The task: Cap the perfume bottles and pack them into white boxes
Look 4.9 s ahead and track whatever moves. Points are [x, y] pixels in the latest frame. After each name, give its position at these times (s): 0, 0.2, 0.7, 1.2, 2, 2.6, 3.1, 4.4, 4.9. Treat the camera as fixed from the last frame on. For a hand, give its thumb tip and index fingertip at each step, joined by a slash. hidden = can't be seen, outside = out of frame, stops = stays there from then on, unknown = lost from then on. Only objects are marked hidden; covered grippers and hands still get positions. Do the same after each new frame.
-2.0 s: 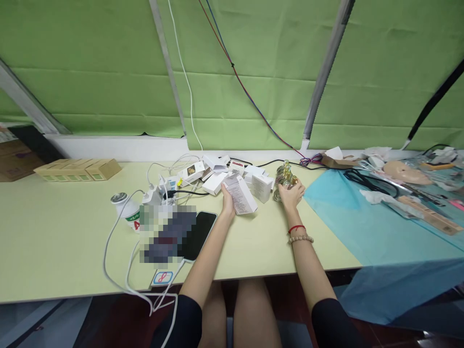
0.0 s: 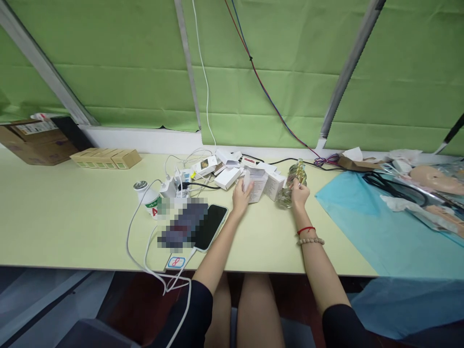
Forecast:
white perfume box: [254, 185] [262, 185] [263, 191] [269, 194] [265, 188] [261, 188] stops
glass perfume bottle: [285, 194] [288, 192] [285, 190] [285, 188] [276, 183] [269, 183] [270, 183] hidden hidden
left hand: [253, 183]/[251, 182] [264, 189]/[259, 183] [270, 196]/[268, 189] [276, 198]/[269, 191] [270, 191]/[263, 189] [261, 187]/[258, 185] [261, 188]/[259, 185] [253, 185]/[252, 185] [256, 187]/[252, 184]
right hand: [294, 180]/[290, 189] [301, 175]/[294, 184] [310, 176]/[299, 184] [298, 177]/[291, 185] [276, 176]/[275, 182] [263, 180]/[268, 177] [264, 181]/[269, 179] [256, 187]/[262, 184] [250, 191]/[251, 179]

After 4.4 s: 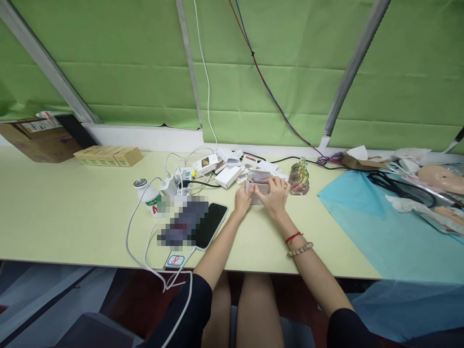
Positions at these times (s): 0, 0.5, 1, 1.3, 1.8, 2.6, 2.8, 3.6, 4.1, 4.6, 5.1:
right hand: [257, 185]/[262, 183] [250, 189]/[251, 178] [252, 186]/[258, 179] [253, 186]/[256, 181] [259, 185]/[260, 175] [263, 185]/[263, 179] [266, 183]/[270, 172] [264, 182]/[259, 180] [264, 183]/[259, 180] [263, 184]/[258, 182] [256, 188]/[257, 184]

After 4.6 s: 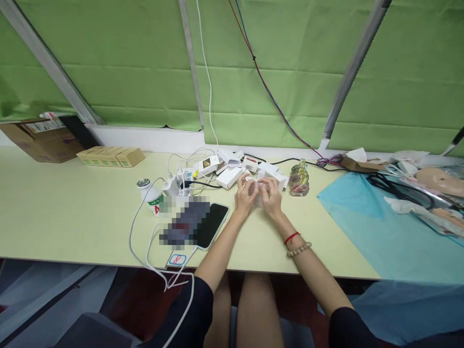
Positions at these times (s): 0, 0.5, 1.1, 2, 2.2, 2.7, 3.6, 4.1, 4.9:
white perfume box: [257, 191] [258, 191] [266, 184] [271, 179] [273, 178] [275, 179] [280, 180] stops
white perfume box: [229, 177] [229, 177] [229, 177] [229, 177] [229, 177] [226, 175] [233, 177] [234, 178] [241, 179]
left hand: [257, 186]/[255, 184] [251, 182]/[253, 179] [269, 203]/[258, 184] [265, 200]/[266, 201] [265, 203]/[270, 198] [243, 190]/[244, 182] [245, 192]/[245, 184] [242, 195]/[238, 190] [249, 193]/[238, 180]
right hand: [264, 185]/[259, 183] [258, 189]/[258, 185] [268, 187]/[268, 181] [266, 188]/[284, 173] [269, 186]/[284, 172] [275, 182]/[284, 172] [265, 189]/[262, 186] [260, 192]/[257, 190] [260, 192]/[257, 189]

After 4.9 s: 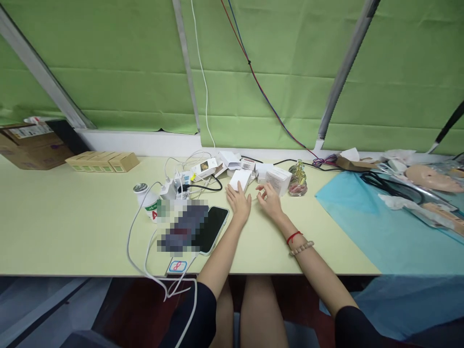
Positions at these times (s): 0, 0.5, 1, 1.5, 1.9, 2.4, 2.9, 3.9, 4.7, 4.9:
white perfume box: [240, 181] [244, 181] [252, 183] [262, 184] [263, 189] [260, 193] [258, 186] stops
right hand: [259, 193]/[256, 191] [256, 197]/[253, 190] [255, 192]/[268, 174] [260, 189]/[266, 176] [254, 197]/[261, 176] [258, 190]/[256, 184] [251, 196]/[256, 186] [261, 188]/[257, 183] [260, 190]/[257, 184] [264, 189]/[258, 186]

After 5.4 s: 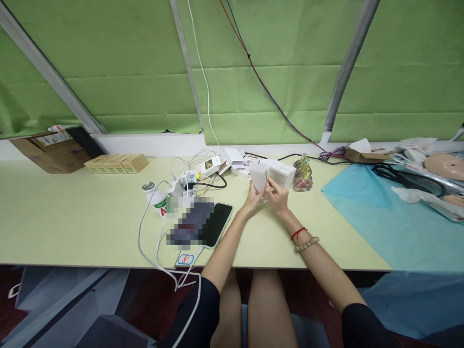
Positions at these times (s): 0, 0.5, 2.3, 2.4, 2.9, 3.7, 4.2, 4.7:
white perfume box: [259, 176] [255, 177] [250, 180] [250, 180] [250, 181] [267, 187] stops
left hand: [266, 186]/[259, 175] [262, 183]/[246, 173] unknown
right hand: [267, 184]/[263, 176] [265, 184]/[260, 181] [251, 195]/[253, 176] [251, 196]/[252, 177] [255, 193]/[252, 180] [261, 182]/[263, 177] [260, 185]/[272, 175] [258, 186]/[270, 174]

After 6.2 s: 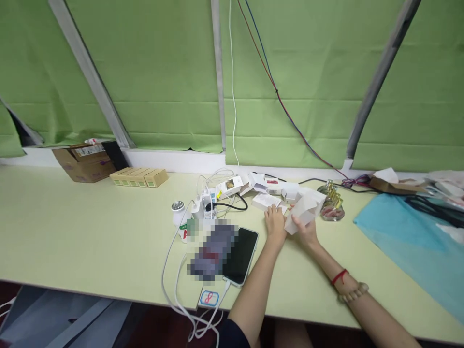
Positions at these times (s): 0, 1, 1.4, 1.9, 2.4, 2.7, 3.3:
white perfume box: [301, 213] [309, 208] [309, 208] [308, 206] [296, 204] [297, 205] [316, 204]
white perfume box: [266, 201] [284, 211] [305, 248] stops
left hand: [281, 215]/[281, 210] [279, 210]/[272, 206] [290, 217]/[280, 215] [278, 209]/[278, 210] [281, 215]/[281, 222] [279, 211]/[283, 227] [273, 206]/[276, 216]
right hand: [291, 214]/[296, 204] [297, 211]/[305, 200] [297, 207]/[318, 194] [290, 210]/[313, 195] [284, 214]/[303, 195] [285, 211]/[307, 195] [308, 205]/[316, 194]

